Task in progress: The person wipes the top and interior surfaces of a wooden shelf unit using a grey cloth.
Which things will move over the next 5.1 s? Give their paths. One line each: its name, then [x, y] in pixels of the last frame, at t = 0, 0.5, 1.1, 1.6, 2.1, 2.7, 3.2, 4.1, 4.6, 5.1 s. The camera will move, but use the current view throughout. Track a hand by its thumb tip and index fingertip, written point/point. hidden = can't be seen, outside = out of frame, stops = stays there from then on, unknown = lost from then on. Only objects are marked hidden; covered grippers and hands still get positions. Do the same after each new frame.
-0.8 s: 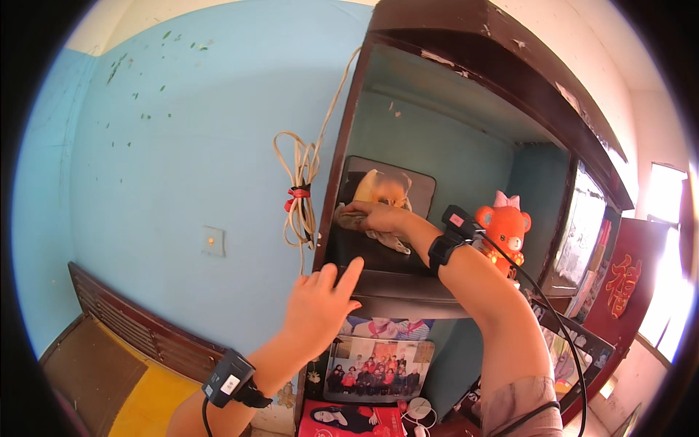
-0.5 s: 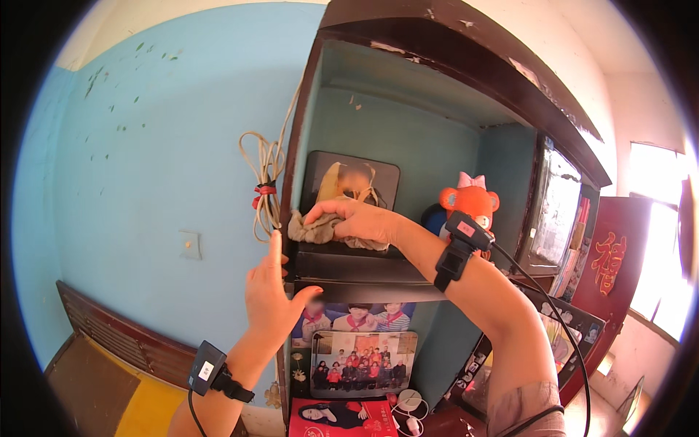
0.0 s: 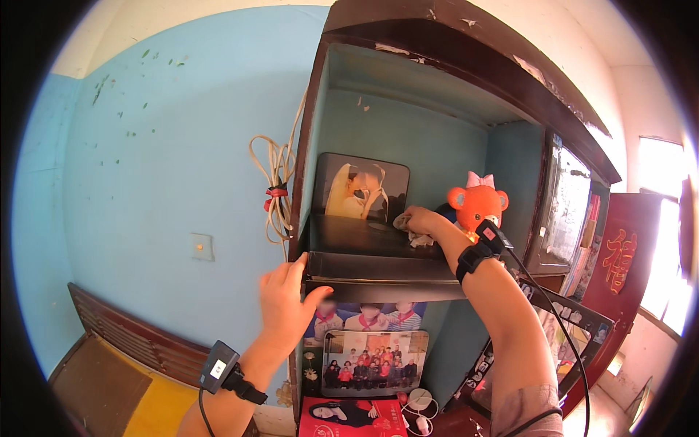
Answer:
grey cloth: [413, 228] [319, 243] [441, 231] [302, 227] [358, 262] [477, 298] outside hidden hidden hidden
left hand: [327, 291]/[304, 257] [322, 288]/[299, 262] [314, 295]/[297, 259] [307, 314]/[296, 272] [260, 387]/[243, 349] outside outside unknown
right hand: [406, 223]/[401, 214] [332, 249]/[309, 233] [442, 223]/[438, 203] [331, 232]/[322, 213] [375, 290]/[376, 279] [486, 296]/[492, 285] outside unknown

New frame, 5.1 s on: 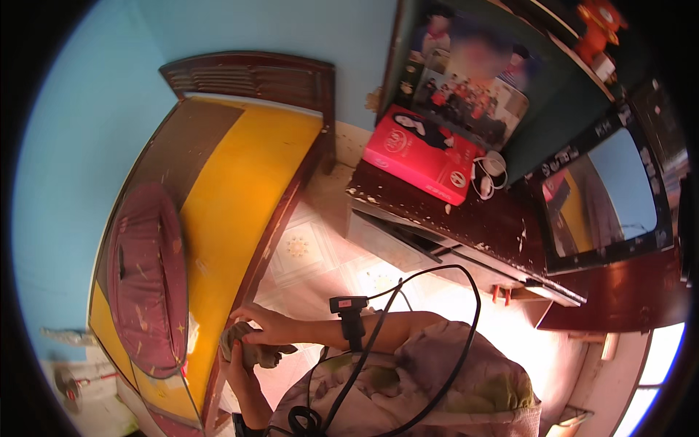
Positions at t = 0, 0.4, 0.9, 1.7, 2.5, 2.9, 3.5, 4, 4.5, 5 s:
grey cloth: [251, 345] [349, 252] [504, 237] [496, 202] [484, 194] [476, 191] [477, 194] [500, 208] [496, 209] [480, 212]
left hand: [237, 343]/[230, 331] [306, 273]/[309, 263] [346, 249]/[345, 248] [370, 241]/[369, 238] [373, 252]/[372, 247] [411, 209]/[425, 184] [410, 191]/[426, 170] stops
right hand: [250, 345]/[234, 321] [347, 258]/[348, 236] [496, 234]/[508, 233] [491, 201]/[498, 193] [480, 185]/[484, 178] [472, 177]/[474, 173] [464, 186]/[464, 177] [494, 202]/[499, 197] [488, 202]/[493, 192] [475, 216]/[474, 204]

